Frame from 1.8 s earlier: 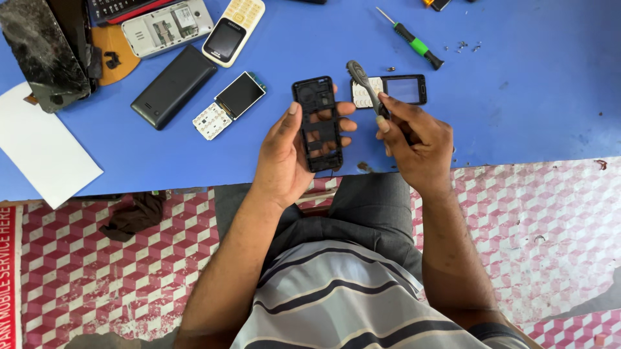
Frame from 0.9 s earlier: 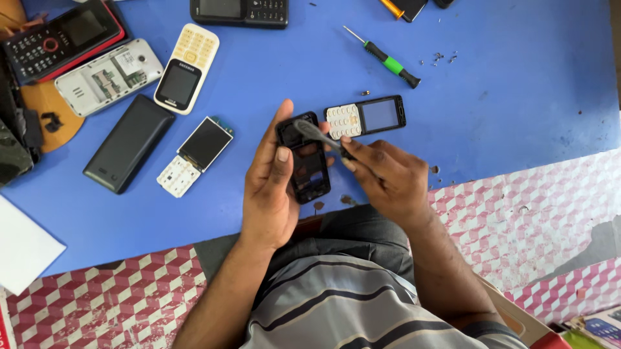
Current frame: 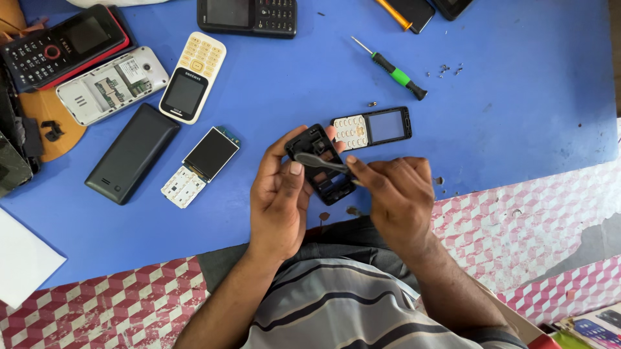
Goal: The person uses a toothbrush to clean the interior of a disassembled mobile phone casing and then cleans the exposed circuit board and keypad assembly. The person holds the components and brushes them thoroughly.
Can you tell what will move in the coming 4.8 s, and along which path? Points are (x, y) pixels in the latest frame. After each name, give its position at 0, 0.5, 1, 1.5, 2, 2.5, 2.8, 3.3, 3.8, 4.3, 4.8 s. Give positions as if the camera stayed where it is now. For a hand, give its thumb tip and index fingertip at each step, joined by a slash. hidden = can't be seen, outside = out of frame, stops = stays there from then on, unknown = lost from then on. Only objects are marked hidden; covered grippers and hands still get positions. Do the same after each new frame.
grey toothbrush: (349, 171) (360, 169) (372, 158) (372, 147) (361, 154) (390, 149) (373, 153) (383, 132) (362, 61) (345, 91) (340, 94)
black phone inner casing frame: (321, 165) (318, 168) (315, 176) (317, 177) (316, 178) (310, 174) (317, 170) (320, 132) (300, 116) (302, 112) (308, 112)
left hand: (297, 163)/(305, 130) (301, 167)/(303, 123) (296, 172)/(301, 124) (295, 172)/(303, 124) (295, 170)/(303, 122) (288, 174)/(291, 122) (303, 172)/(300, 116) (314, 85)/(336, 74) (302, 65)/(327, 73) (300, 61)/(327, 71) (290, 56)/(330, 65)
right hand: (371, 168)/(355, 155) (372, 172)/(360, 158) (382, 159)/(370, 154) (389, 148)/(375, 141) (386, 144)/(379, 147) (398, 147)/(391, 141) (387, 155)/(380, 140) (399, 139)/(392, 123) (361, 64)/(372, 57) (341, 80)/(358, 73) (348, 80)/(361, 78)

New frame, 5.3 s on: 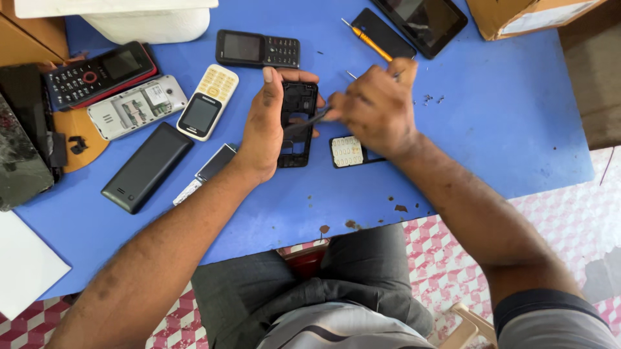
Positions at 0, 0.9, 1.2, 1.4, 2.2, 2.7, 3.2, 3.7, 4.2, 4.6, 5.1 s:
grey toothbrush: (328, 112) (369, 92) (359, 136) (349, 137) (378, 120) (370, 123) (361, 130) (364, 127) (378, 104) (393, 91) (390, 99)
black phone inner casing frame: (297, 124) (286, 126) (281, 125) (279, 129) (283, 137) (285, 168) stops
phone front cover with white keypad: (364, 150) (364, 150) (365, 156) (362, 152) (354, 131) (353, 129) (346, 138) (345, 136) (341, 169) stops
left hand: (267, 71)/(313, 82) (282, 78)/(294, 70) (284, 85)/(280, 77) (289, 90)/(281, 80) (293, 94)/(283, 84) (321, 143)/(324, 94) (322, 141)/(326, 101) (323, 140)/(323, 99) (323, 134)/(321, 92) (263, 59)/(236, 83) (232, 66)/(198, 78)
right hand: (330, 110)/(344, 99) (355, 136)/(367, 83) (359, 175)/(354, 130) (351, 171)/(345, 136) (362, 123)/(353, 102) (370, 118)/(347, 116) (361, 119)/(348, 122) (355, 119)/(348, 115) (369, 101)/(360, 92) (382, 86)/(374, 78) (370, 101)/(364, 86)

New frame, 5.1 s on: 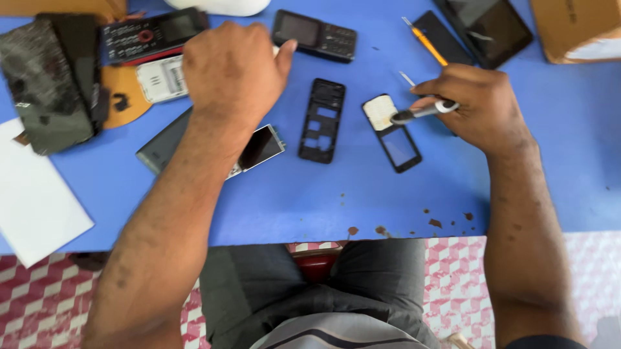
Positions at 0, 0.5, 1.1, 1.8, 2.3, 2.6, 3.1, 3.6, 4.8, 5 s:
grey toothbrush: (441, 107) (321, 173) (313, 182) (356, 124) (359, 115) (369, 123) (385, 74) (401, 52) (386, 73) (379, 71)
phone circuit board with screen: (254, 152) (254, 152) (276, 157) (304, 121) (306, 116) (316, 75) (328, 83) (348, 85) (334, 92) (333, 98)
left hand: (291, 50)/(255, 56) (287, 29)/(261, 41) (292, 36)/(266, 50) (329, 82)/(299, 86) (319, 78)/(300, 84) (308, 28)/(305, 43) (325, 52)/(328, 59) (339, 62)/(351, 48) (330, 56)/(343, 29) (331, 61)/(348, 35)
right hand: (419, 106)/(417, 90) (302, 168)/(284, 135) (295, 174)/(281, 155) (336, 129)/(323, 108) (332, 119)/(329, 88) (327, 123)/(337, 86) (354, 93)/(367, 56) (395, 47)/(398, 51) (395, 68)/(391, 65) (397, 57)/(394, 60)

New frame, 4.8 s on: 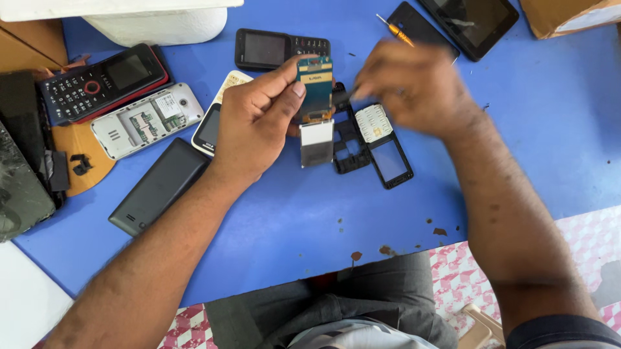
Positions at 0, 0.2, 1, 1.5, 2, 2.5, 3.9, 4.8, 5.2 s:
grey toothbrush: (367, 89) (358, 88) (359, 77) (364, 68) (359, 93) (348, 116) (358, 140) (387, 98) (370, 98)
phone circuit board with screen: (315, 111) (316, 119) (322, 115) (319, 114) (310, 101) (285, 80) (295, 93) (332, 113) (330, 120)
left hand: (302, 84)/(311, 52) (304, 90)/(317, 57) (310, 97)/(313, 65) (305, 90)/(310, 56) (293, 79)/(297, 44) (263, 52)/(266, 24) (276, 65)/(281, 36) (316, 91)/(328, 71) (309, 91)/(323, 81)
right hand: (376, 82)/(370, 81) (376, 71)/(373, 75) (390, 63)/(378, 68) (369, 59)/(376, 63) (359, 88)/(369, 85) (361, 100)/(362, 99) (331, 149)/(320, 118) (348, 89)/(359, 81) (338, 90)/(351, 80)

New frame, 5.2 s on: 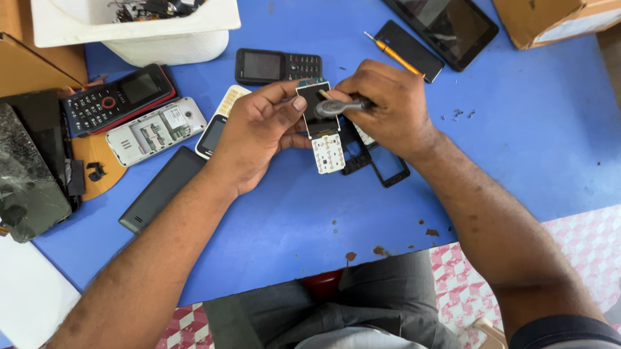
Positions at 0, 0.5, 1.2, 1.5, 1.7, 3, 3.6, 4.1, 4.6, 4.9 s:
grey toothbrush: (359, 105) (348, 97) (349, 102) (341, 111) (355, 97) (351, 78) (338, 97) (344, 103) (355, 101) (356, 104)
phone circuit board with screen: (322, 126) (310, 105) (310, 104) (307, 97) (304, 94) (322, 107) (318, 113) (298, 92) (289, 86) (284, 80)
left hand: (301, 99)/(316, 90) (293, 92)/(303, 67) (289, 90)/(298, 64) (283, 83)/(291, 56) (284, 81)/(291, 54) (302, 101)/(303, 74) (303, 101)/(305, 71) (274, 76)/(277, 53) (266, 71)/(267, 45) (260, 66)/(261, 43)
right hand: (329, 98)/(340, 89) (340, 95)/(358, 91) (335, 112)/(357, 94) (336, 113)/(359, 97) (338, 109)/(360, 93) (342, 75)/(365, 75) (326, 96)/(354, 89) (333, 109)/(357, 90) (340, 109)/(360, 93) (339, 114)/(363, 96)

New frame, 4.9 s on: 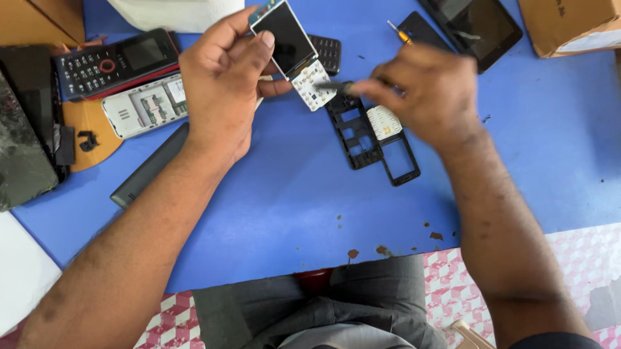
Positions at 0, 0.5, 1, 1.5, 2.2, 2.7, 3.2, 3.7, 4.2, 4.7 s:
grey toothbrush: (367, 88) (416, 36) (385, 73) (377, 87) (366, 96) (355, 109) (376, 98) (372, 105) (370, 104) (375, 101)
phone circuit board with screen: (294, 54) (293, 52) (293, 48) (300, 57) (291, 68) (290, 74) (288, 69) stops
left hand: (269, 35)/(272, 10) (265, 33)/(267, 6) (258, 32)/(269, 17) (262, 38)/(273, 25) (272, 40)/(288, 37) (283, 50)/(282, 33) (281, 44)/(278, 20) (286, 45)/(282, 20) (285, 45)/(277, 18) (285, 46)/(276, 18)
right hand: (348, 97)/(374, 80) (401, 38)/(428, 39) (362, 81)/(386, 64) (349, 102)/(382, 73) (345, 114)/(371, 82) (334, 130)/(361, 98) (349, 119)/(382, 87) (350, 123)/(385, 89) (346, 123)/(382, 91) (352, 119)/(389, 90)

